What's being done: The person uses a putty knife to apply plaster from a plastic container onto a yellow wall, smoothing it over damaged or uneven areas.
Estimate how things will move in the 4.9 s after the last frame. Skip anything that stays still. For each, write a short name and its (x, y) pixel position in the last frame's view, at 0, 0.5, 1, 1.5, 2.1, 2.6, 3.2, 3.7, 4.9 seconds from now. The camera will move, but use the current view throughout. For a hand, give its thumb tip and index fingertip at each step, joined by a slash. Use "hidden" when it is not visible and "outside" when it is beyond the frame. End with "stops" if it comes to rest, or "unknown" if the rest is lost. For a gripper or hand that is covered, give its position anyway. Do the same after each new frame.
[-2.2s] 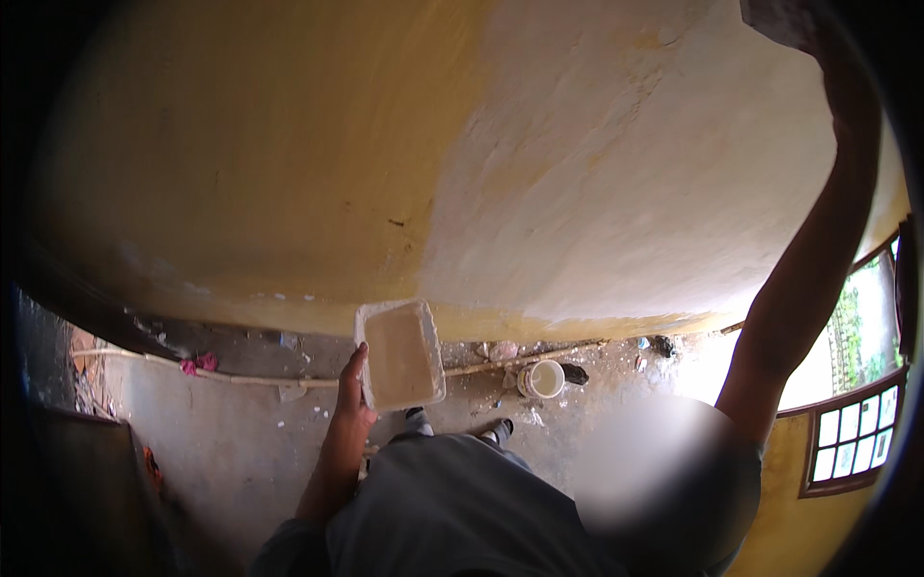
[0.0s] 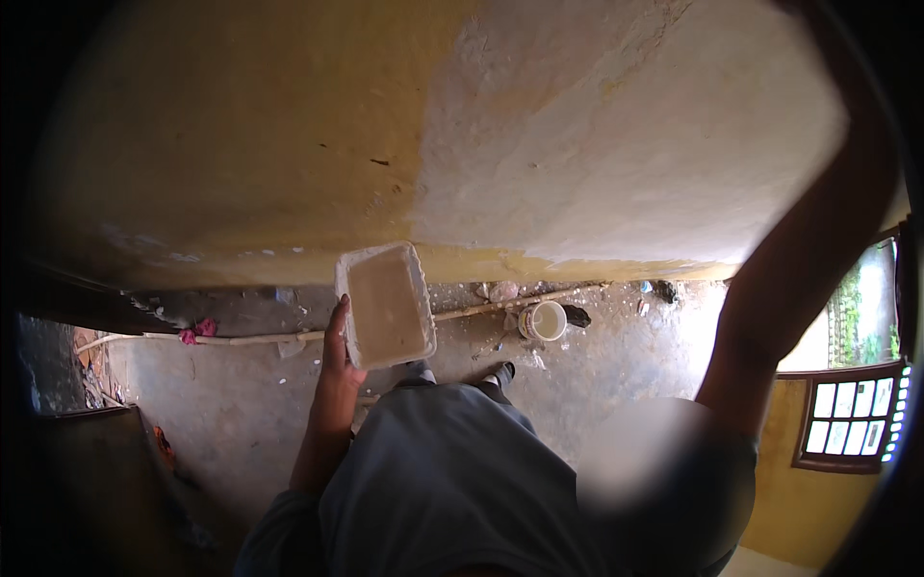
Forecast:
rectangular plastic plaster container: (385, 306) (398, 305) (428, 296) (451, 287) (463, 295) (462, 289) (464, 278) (466, 284) (457, 283)
wide reddish putty knife: hidden (501, 231) (487, 257) (466, 296) (471, 289) (470, 287) (475, 283) (483, 288) (489, 281)
left hand: (355, 293)/(377, 283) (357, 295)/(378, 285) (390, 281)/(414, 275) (422, 265)/(452, 262) (436, 266)/(464, 263) (439, 266)/(460, 257) (437, 256)/(463, 256) (440, 259)/(467, 260) (421, 256)/(449, 256)
right hand: (571, 84)/(559, 73) (516, 232)/(518, 233) unknown

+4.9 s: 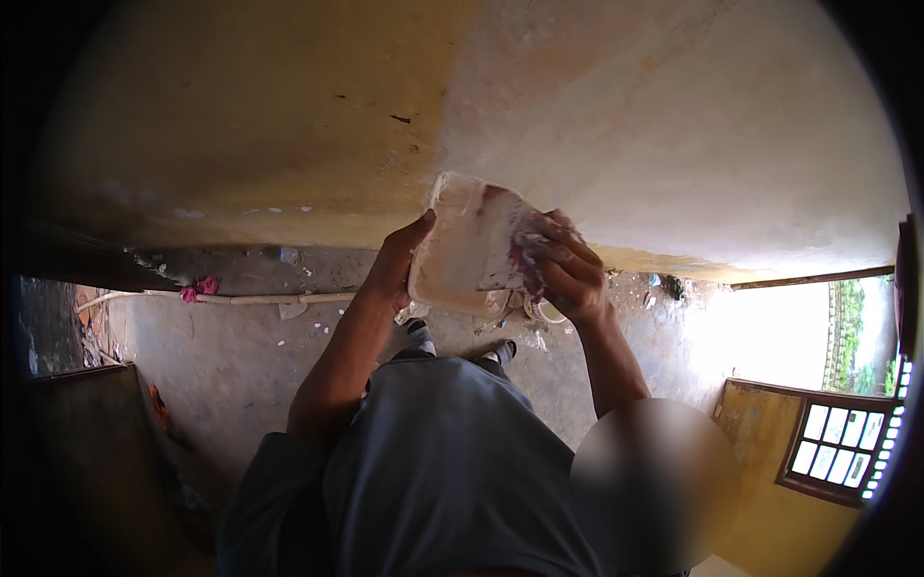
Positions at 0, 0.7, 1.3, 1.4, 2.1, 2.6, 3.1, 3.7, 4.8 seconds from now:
rectangular plastic plaster container: (465, 245) (448, 239) (437, 250) (440, 248) (440, 248) (434, 251) (434, 253) (444, 253) (444, 257)
left hand: (430, 214)/(459, 217) (411, 218)/(431, 215) (400, 232)/(421, 226) (403, 230)/(423, 225) (400, 229)/(422, 224) (404, 230)/(426, 229) (404, 231)/(424, 232) (406, 230)/(427, 231) (402, 238)/(427, 236)

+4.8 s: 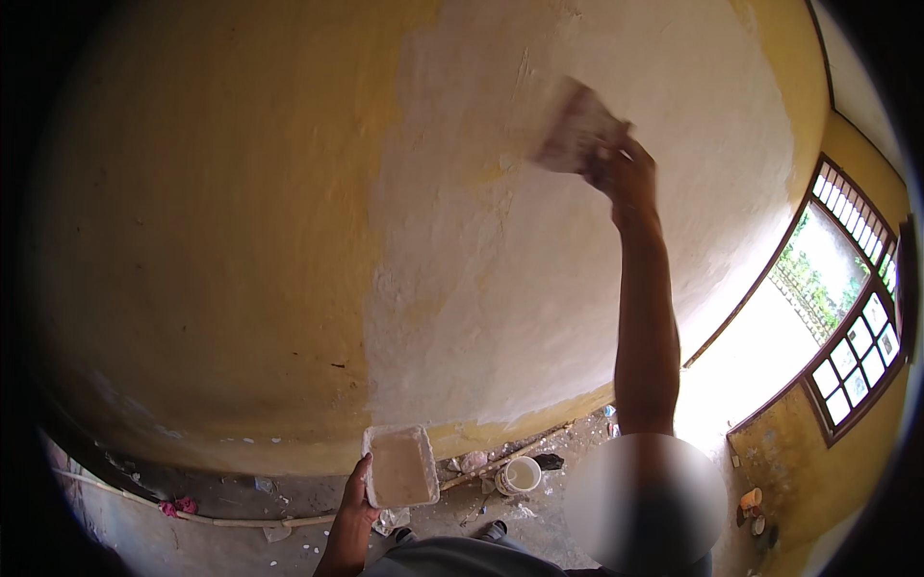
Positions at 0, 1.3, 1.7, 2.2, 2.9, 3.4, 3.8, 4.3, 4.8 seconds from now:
rectangular plastic plaster container: (400, 466) (393, 472) (393, 471) (398, 470) (397, 475) (401, 469) (408, 451) (420, 446) (410, 458)
wide reddish putty knife: (580, 131) (474, 290) (489, 238) (524, 85) (466, 321) (535, 172) (424, 432) (427, 438) (426, 460)
left hand: (363, 458)/(382, 453) (362, 460)/(378, 456) (363, 462)/(380, 458) (363, 459)/(380, 456) (365, 463)/(382, 457) (367, 457)/(385, 452) (380, 443)/(394, 437) (393, 438)/(404, 430) (381, 438)/(405, 437)
right hand: (600, 131)/(599, 127) (498, 278)/(498, 289) (514, 226)/(509, 238) (523, 98)/(520, 116) (477, 323)/(478, 329) (563, 179)/(564, 172) (440, 424)/(445, 418) (436, 433)/(440, 422) (454, 468)/(439, 462)

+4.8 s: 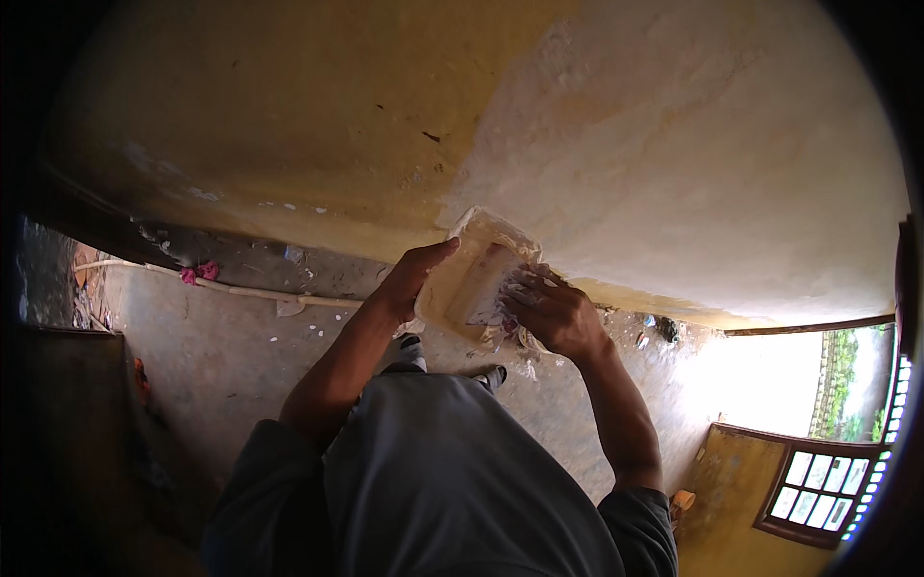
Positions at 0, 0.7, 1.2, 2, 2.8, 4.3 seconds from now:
rectangular plastic plaster container: (475, 277) (490, 289) (488, 245) (444, 265) stops
wide reddish putty knife: (495, 288) (497, 283) (561, 249) (792, 89) hidden (772, 9)
left hand: (452, 241)/(478, 249) (474, 247)/(497, 254) (452, 211)/(476, 219) (409, 238)/(432, 237) stops
right hand: (521, 313)/(509, 298) (519, 307)/(510, 290) (573, 289)/(573, 278) (810, 123)/(812, 109) unknown

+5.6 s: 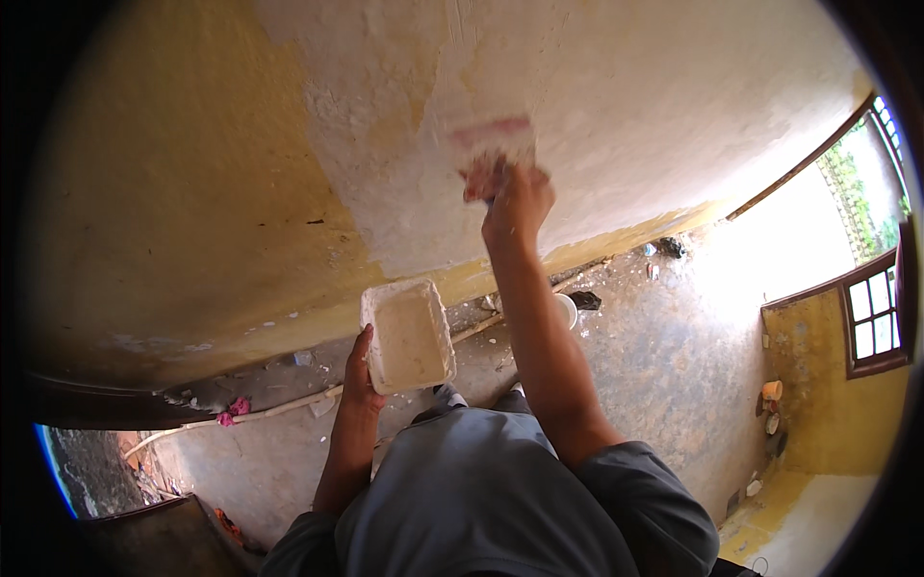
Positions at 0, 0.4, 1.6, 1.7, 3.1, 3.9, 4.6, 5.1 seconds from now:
rectangular plastic plaster container: (407, 336) (395, 349) (413, 326) (417, 324) (442, 301) (575, 297) (584, 295) (566, 323)
wide reddish putty knife: (492, 149) (541, 183) (447, 290) (444, 294) (451, 267) (613, 267) (627, 253) (601, 289)
left hand: (369, 327)/(388, 317) (357, 346)/(374, 335) (376, 323)/(395, 314) (378, 321)/(397, 312) (409, 298)/(420, 287) (554, 300)/(546, 292) (568, 303)/(559, 295) (555, 331)/(544, 326)
right hand: (506, 161)/(499, 171) (567, 183)/(550, 201) (462, 280)/(469, 270) (458, 281)/(466, 270) (461, 274)/(458, 252) (626, 266)/(626, 254) (643, 251)/(643, 244) (611, 287)/(609, 289)

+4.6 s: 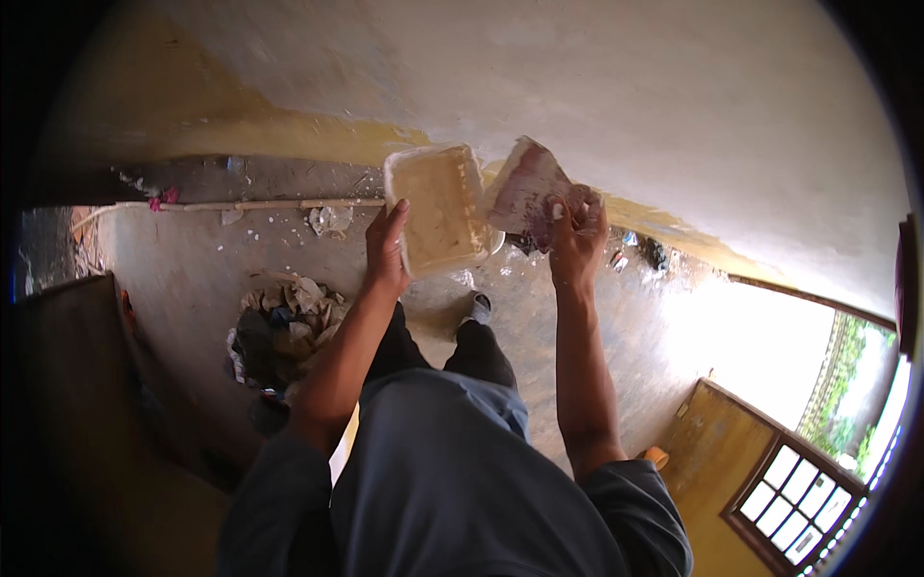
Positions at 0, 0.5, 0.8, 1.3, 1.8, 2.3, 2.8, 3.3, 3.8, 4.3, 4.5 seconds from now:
rectangular plastic plaster container: (440, 211) (439, 240) (438, 247) (444, 268) (443, 267) (443, 264) (445, 260) (441, 261) (435, 267) (430, 266) (440, 261)
wide reddish putty knife: (530, 193) (520, 233) (505, 239) (489, 235) hidden hidden hidden hidden hidden hidden hidden
left hand: (404, 207)/(413, 194) (413, 239)/(414, 229) (418, 248)/(417, 239) (428, 265)/(428, 258) (429, 266)/(428, 259) (428, 262)/(427, 255) stops
right hand: (555, 205)/(563, 197) (533, 238)/(529, 238) (514, 241)/(512, 242) (491, 238)/(498, 236) (482, 231)/(483, 238) (479, 241)/(486, 240) (486, 238)/(486, 238) (488, 232)/(491, 224) (475, 237)/(477, 230) (466, 244)/(468, 241) (474, 238)/(477, 237)

